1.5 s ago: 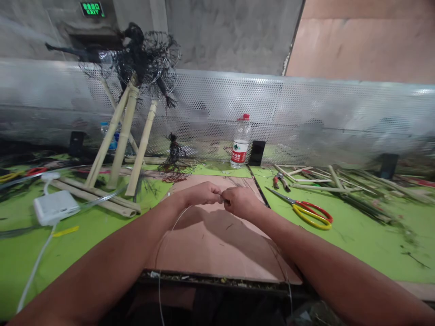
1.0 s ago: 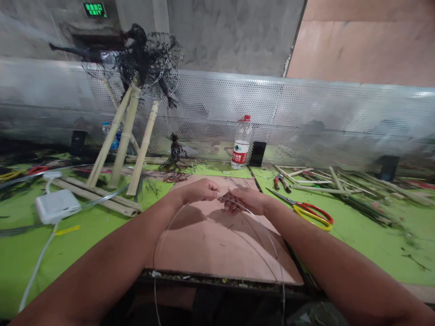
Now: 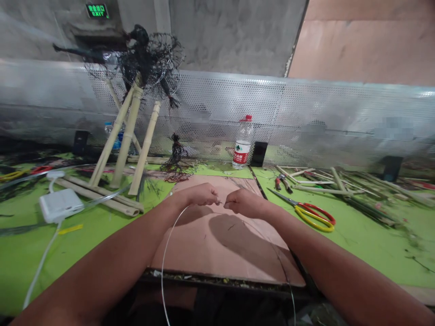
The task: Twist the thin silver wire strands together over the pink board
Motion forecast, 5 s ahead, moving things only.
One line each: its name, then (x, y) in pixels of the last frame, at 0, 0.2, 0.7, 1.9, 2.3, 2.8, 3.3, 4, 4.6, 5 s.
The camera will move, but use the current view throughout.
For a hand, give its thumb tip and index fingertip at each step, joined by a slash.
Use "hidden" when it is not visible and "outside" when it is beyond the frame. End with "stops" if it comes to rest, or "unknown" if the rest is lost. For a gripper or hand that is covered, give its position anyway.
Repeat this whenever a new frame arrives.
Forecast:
right hand: (226, 206)/(232, 212) (236, 185)/(237, 199) (240, 185)/(233, 196) (228, 207)/(227, 205) (228, 199)/(226, 209) (227, 210)/(229, 211) (225, 204)/(226, 205) (230, 200)/(227, 209) (230, 206)/(228, 207) (232, 188)/(226, 203)

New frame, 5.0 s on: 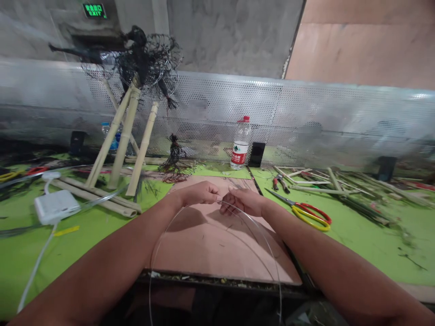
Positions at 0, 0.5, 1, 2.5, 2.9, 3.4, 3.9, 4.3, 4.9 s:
right hand: (230, 188)/(223, 204) (224, 207)/(227, 211) (220, 206)/(224, 207) (222, 206)/(226, 207) (228, 192)/(223, 211) (223, 207)/(227, 211) (226, 198)/(227, 209) (232, 194)/(228, 206) (224, 209)/(228, 213)

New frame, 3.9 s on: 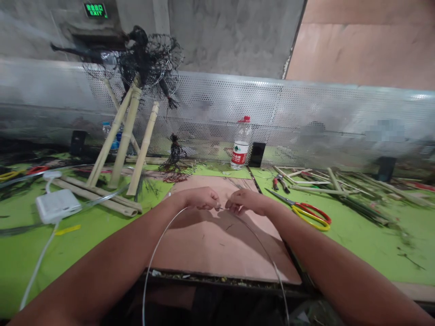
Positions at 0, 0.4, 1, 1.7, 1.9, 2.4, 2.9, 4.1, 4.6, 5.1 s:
thin silver wire loop: (222, 208) (222, 206) (222, 204) (221, 202) (223, 200) (223, 207) (219, 202) (222, 203) (223, 201) (222, 197)
left hand: (220, 208)/(217, 211) (223, 206)/(219, 209) (222, 206)/(217, 208) (222, 202)/(218, 204) (223, 203)/(219, 206) (222, 210)/(217, 211) (220, 204)/(216, 207) (221, 203)/(217, 206) (222, 205)/(221, 209) (220, 198)/(216, 201)
right hand: (226, 197)/(227, 209) (232, 194)/(228, 206) (224, 209)/(229, 213) (229, 192)/(224, 207) (227, 199)/(225, 213) (224, 213)/(228, 215) (221, 204)/(227, 207) (232, 204)/(224, 206) (226, 204)/(225, 207) (232, 188)/(225, 202)

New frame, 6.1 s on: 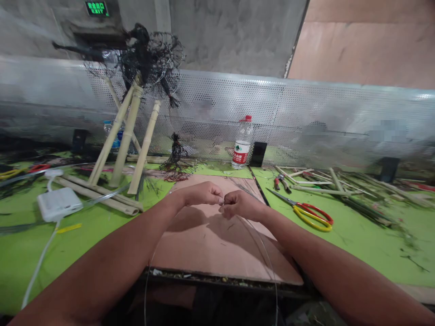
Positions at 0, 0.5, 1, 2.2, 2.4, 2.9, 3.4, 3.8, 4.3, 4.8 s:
left hand: (222, 205)/(218, 207) (223, 201)/(219, 203) (224, 195)/(220, 200) (222, 198)/(220, 202) (225, 197)/(221, 203) (224, 201)/(217, 203) (222, 203)/(217, 206) (222, 194)/(218, 198) (223, 193)/(218, 198) (223, 201)/(220, 204)
right hand: (221, 209)/(227, 212) (222, 207)/(227, 206) (227, 192)/(223, 205) (240, 177)/(236, 187) (228, 195)/(228, 207) (226, 200)/(230, 210) (222, 206)/(231, 213) (230, 195)/(223, 204) (228, 203)/(225, 205) (227, 197)/(234, 200)

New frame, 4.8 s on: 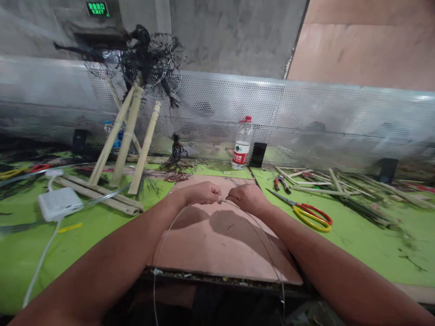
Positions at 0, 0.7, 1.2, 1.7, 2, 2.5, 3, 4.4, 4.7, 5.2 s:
right hand: (228, 198)/(234, 200) (236, 183)/(236, 198) (228, 204)/(230, 212) (225, 205)/(230, 209) (231, 189)/(226, 208) (226, 205)/(230, 212) (222, 209)/(227, 211) (221, 204)/(229, 209) (230, 190)/(224, 208) (226, 203)/(233, 210)

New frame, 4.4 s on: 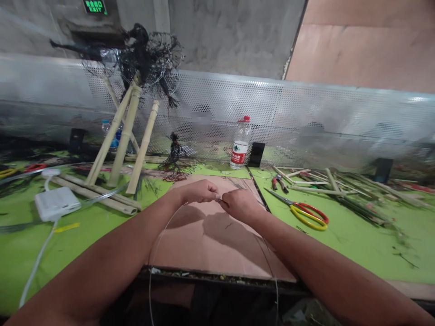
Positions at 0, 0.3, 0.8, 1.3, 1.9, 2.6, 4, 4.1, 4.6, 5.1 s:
right hand: (220, 203)/(227, 208) (228, 189)/(223, 207) (224, 202)/(232, 209) (219, 202)/(227, 206) (226, 196)/(225, 211) (224, 194)/(225, 208) (232, 184)/(228, 197) (229, 188)/(225, 202) (223, 203)/(227, 211) (226, 191)/(226, 203)

